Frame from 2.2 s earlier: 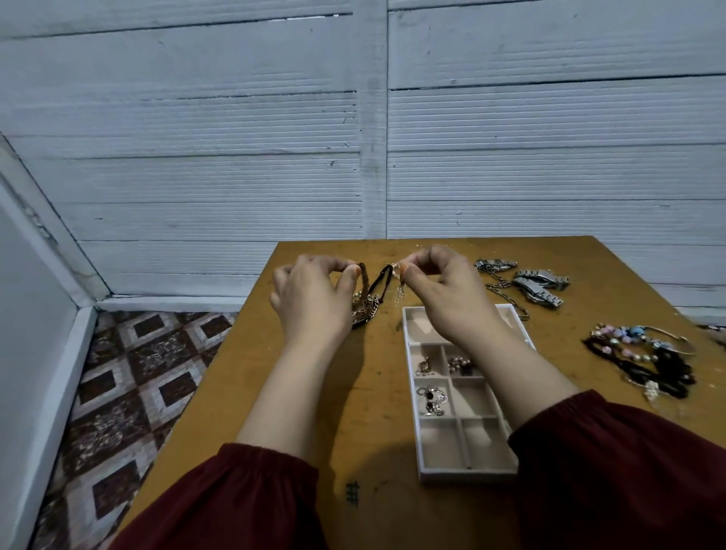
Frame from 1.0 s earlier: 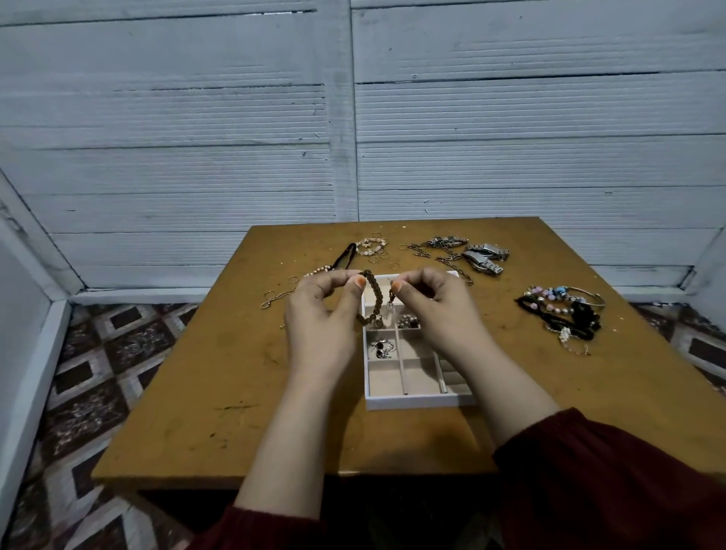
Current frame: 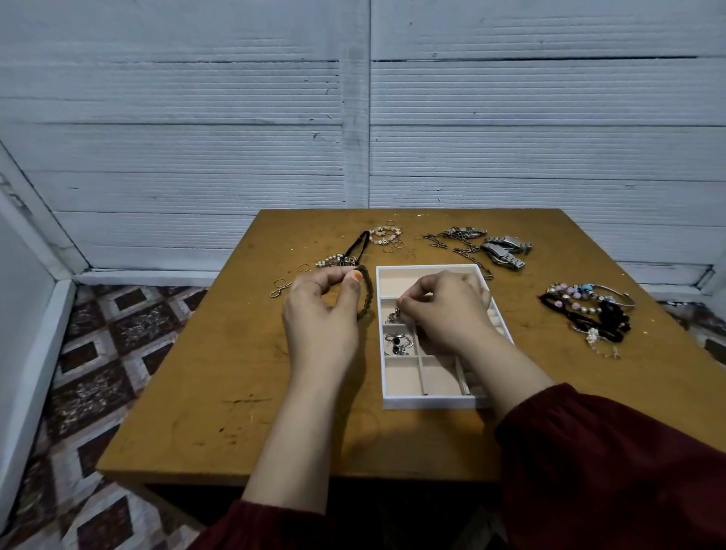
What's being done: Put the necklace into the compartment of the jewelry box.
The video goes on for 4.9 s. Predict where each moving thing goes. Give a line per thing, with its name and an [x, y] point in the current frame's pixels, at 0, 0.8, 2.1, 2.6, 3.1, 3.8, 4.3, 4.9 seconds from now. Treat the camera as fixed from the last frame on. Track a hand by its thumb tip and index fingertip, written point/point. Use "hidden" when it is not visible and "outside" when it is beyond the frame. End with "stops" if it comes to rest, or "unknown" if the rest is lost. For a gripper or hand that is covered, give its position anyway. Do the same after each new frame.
brown beaded bracelet: [364, 293] [365, 292] [444, 329] [442, 329] [449, 333] [439, 336] [440, 343] [443, 343]
left hand: [352, 269]/[357, 267] [355, 269]/[358, 268] [435, 305]/[442, 308] [426, 306]/[439, 307] [441, 328]/[447, 326] [450, 330]/[442, 313] [433, 328]/[430, 322] [434, 320]/[437, 317]
right hand: [405, 295]/[404, 305] [398, 294]/[399, 294] [514, 340]/[513, 316] [515, 341]/[512, 317] [516, 340]/[512, 317] [516, 340]/[513, 319] [517, 340]/[513, 317] [522, 340]/[514, 318]

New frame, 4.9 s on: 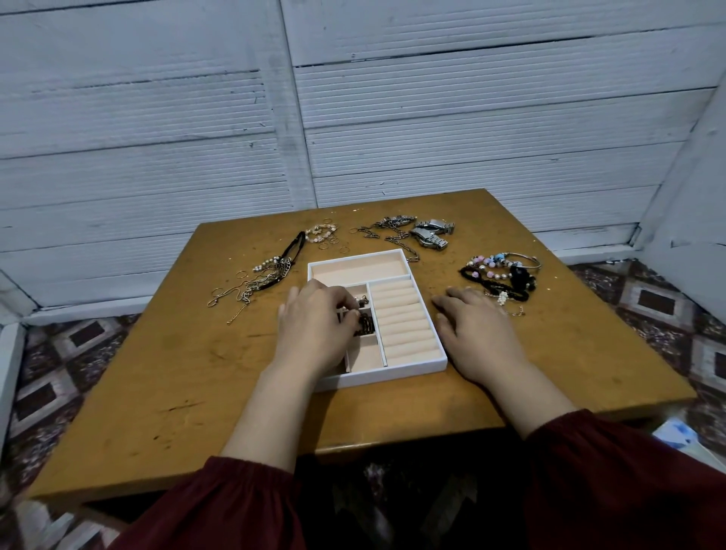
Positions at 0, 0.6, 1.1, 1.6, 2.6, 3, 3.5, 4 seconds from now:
pearl bead chain: [265, 264] [265, 264] [265, 264] [265, 264] [259, 253] [257, 248] [255, 228] [265, 220]
left hand: [354, 304]/[358, 301] [378, 295]/[390, 293] [284, 273]/[291, 264] [228, 259]/[232, 248] [204, 254]/[208, 244] [206, 252]/[210, 243] [268, 276]/[264, 271] [271, 278]/[266, 276]
right hand: [438, 311]/[433, 292] [438, 284]/[422, 279] [316, 254]/[305, 249] [269, 253]/[267, 247] [255, 260]/[259, 251] [248, 225]/[256, 231] [260, 191]/[255, 200] [273, 186]/[270, 189]

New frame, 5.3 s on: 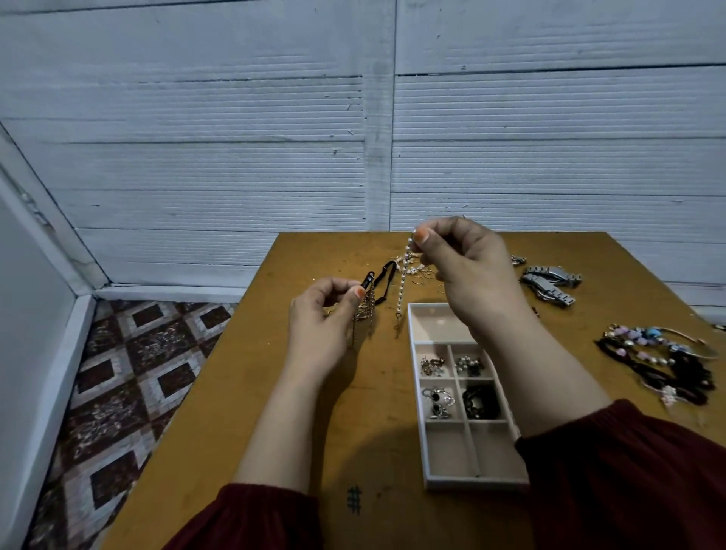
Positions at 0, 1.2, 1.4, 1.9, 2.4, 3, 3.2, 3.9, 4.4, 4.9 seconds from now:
pearl bead chain: [403, 280] [554, 347] [565, 372] [575, 398] [572, 409] [555, 410] [554, 408] [549, 406] [546, 420] [534, 423]
dark link chain with blue beads: [366, 295] [524, 343] [529, 372] [517, 429] [484, 441] [467, 443] [465, 447] [460, 449] [448, 452] [448, 452]
left hand: [359, 288]/[363, 287] [469, 280]/[478, 288] [478, 302]/[485, 310] [471, 360]/[482, 374] [453, 392]/[461, 406] [444, 417]/[443, 430] [446, 423]/[441, 438] [449, 420]/[437, 421] [402, 397]/[377, 351] [402, 399]/[375, 355]
right hand: [418, 229]/[415, 231] [569, 271]/[563, 274] [571, 288]/[570, 290] [582, 313]/[587, 316] [584, 320]/[588, 327] [570, 329]/[565, 331] [572, 329]/[560, 327] [569, 334]/[554, 329] [557, 340]/[559, 348] [547, 350]/[542, 354]

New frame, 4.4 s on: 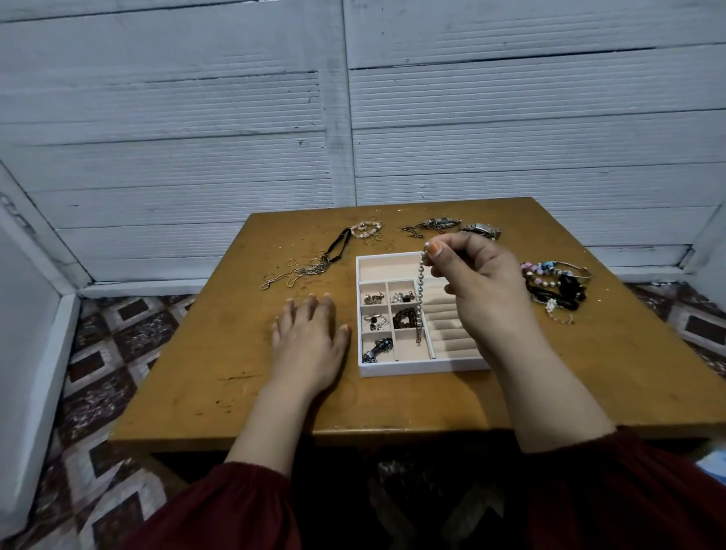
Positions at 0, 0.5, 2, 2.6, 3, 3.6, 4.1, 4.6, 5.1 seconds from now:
pearl bead chain: [420, 295] [418, 302] [412, 347] stops
left hand: [345, 318]/[327, 289] [346, 321]/[327, 295] [346, 321]/[326, 295] [347, 321]/[326, 294] [346, 322]/[326, 296] [308, 277]/[303, 276] [257, 254]/[265, 242] [244, 256]/[254, 246] [241, 253]/[248, 244]
right hand: [429, 243]/[427, 246] [426, 254]/[423, 257] [399, 333]/[409, 333] [422, 314]/[421, 309] [408, 311]/[407, 308] [330, 268]/[331, 260] [323, 242]/[319, 242] [277, 264]/[279, 264] [277, 260]/[282, 261]

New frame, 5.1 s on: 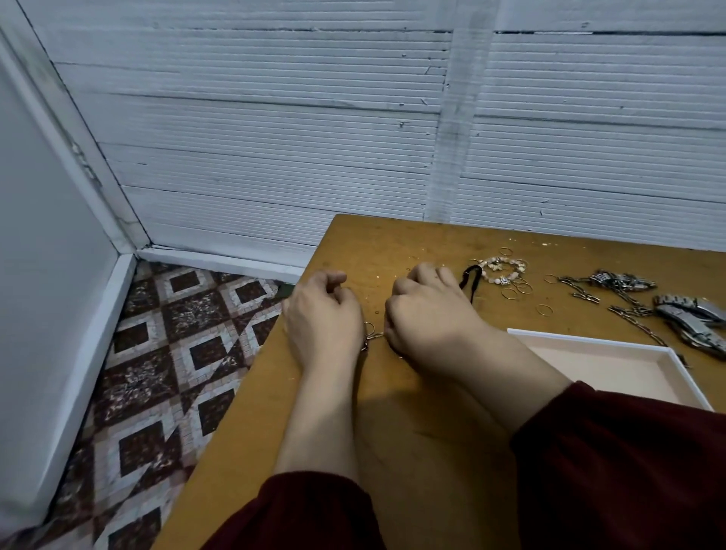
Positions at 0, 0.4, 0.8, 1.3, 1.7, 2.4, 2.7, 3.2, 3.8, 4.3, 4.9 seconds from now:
long dark silver necklace: [377, 337] [383, 327] [424, 279] [462, 243] [478, 241] [499, 235] [518, 240] [594, 272] outside hidden hidden
thin gold chain: [429, 340] [429, 340] [429, 340] [429, 340] [429, 340] [445, 321] [447, 321] [458, 337] [499, 368] [614, 429] [640, 477]
left hand: [334, 288]/[343, 274] [340, 285]/[348, 271] [352, 288]/[361, 271] [401, 309]/[408, 308] [453, 329]/[441, 324] [437, 300]/[438, 302] [450, 317]/[442, 305] [443, 336]/[436, 327] [489, 341]/[474, 326] [567, 381]/[556, 368] [597, 414]/[581, 395]
right hand: [383, 309]/[386, 306] [387, 296]/[394, 299] [418, 239]/[420, 247] [470, 181]/[464, 185] [492, 170]/[486, 175] [510, 171]/[504, 174] [522, 164]/[515, 172] [576, 135]/[562, 153] [697, 139]/[697, 172] outside outside

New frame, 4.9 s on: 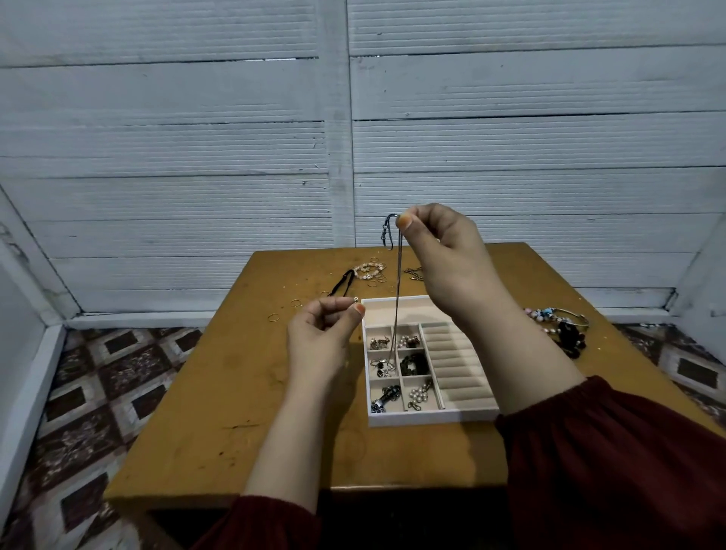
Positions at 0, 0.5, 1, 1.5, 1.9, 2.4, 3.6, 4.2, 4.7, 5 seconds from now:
long dark silver necklace: [398, 284] [391, 305] [391, 323] [386, 342] [383, 359] [379, 370] [388, 370] [388, 370] hidden hidden
thin gold chain: [361, 318] [356, 319] [354, 323] [352, 327] [352, 323] [352, 325] [381, 312] [437, 322] [443, 355] [435, 362]
left hand: [359, 306]/[354, 300] [357, 311]/[351, 305] [355, 314]/[351, 308] [352, 316]/[346, 309] [351, 315]/[346, 311] [351, 317]/[347, 312] [385, 291]/[380, 286] [433, 295]/[430, 290] [438, 339]/[437, 332] [432, 358]/[428, 352]
right hand: [400, 208]/[398, 220] [391, 240]/[392, 254] [389, 270]/[388, 280] [384, 304]/[385, 319] [386, 332]/[384, 340] [378, 350]/[381, 354] [489, 332]/[481, 319] [485, 366]/[482, 341] stops

